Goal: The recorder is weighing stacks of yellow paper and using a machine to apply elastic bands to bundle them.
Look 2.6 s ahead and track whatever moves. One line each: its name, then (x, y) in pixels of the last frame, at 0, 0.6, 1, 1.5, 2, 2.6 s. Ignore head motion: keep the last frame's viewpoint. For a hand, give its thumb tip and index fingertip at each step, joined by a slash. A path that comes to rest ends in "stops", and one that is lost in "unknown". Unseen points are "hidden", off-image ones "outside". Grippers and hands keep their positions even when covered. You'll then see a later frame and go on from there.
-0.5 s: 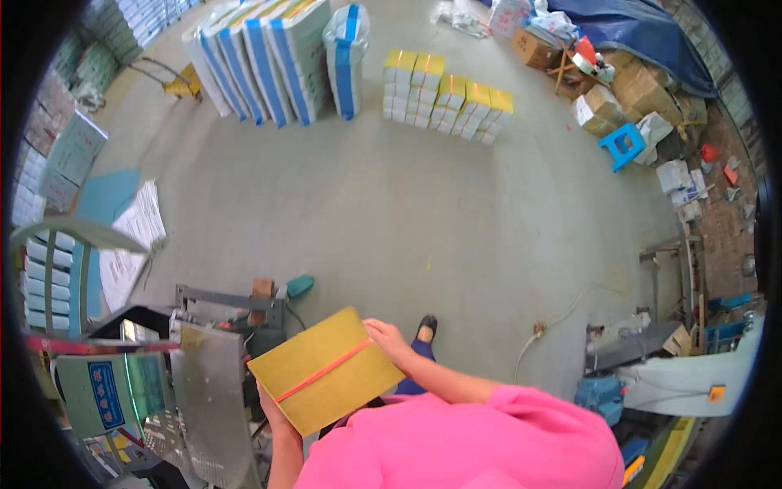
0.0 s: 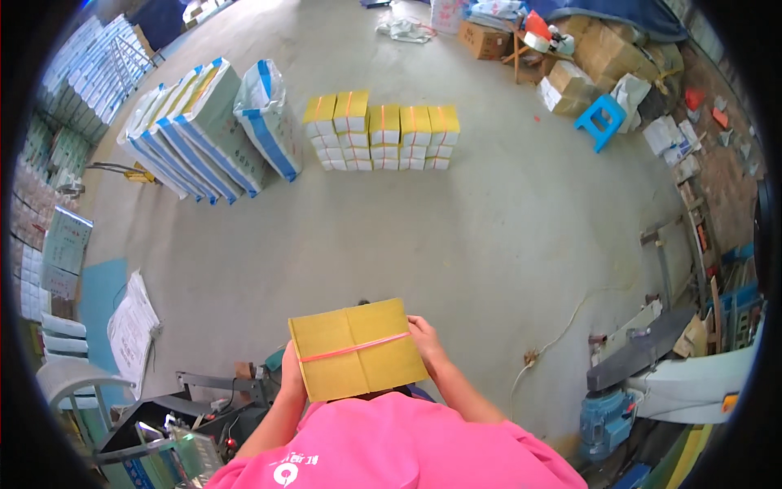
banded stack of yellow paper: (357, 348) (375, 169) (399, 134) (392, 119) (392, 121) hidden
left hand: (304, 335)/(317, 335) (329, 152)/(346, 159) (367, 142)/(379, 141) (375, 131)/(381, 132) (370, 135)/(376, 137) (386, 297)/(384, 311)
right hand: (406, 322)/(399, 321) (413, 151)/(408, 155) (407, 115)/(405, 121) (387, 104)/(386, 110) (385, 105)/(384, 109) (442, 174)/(441, 172)

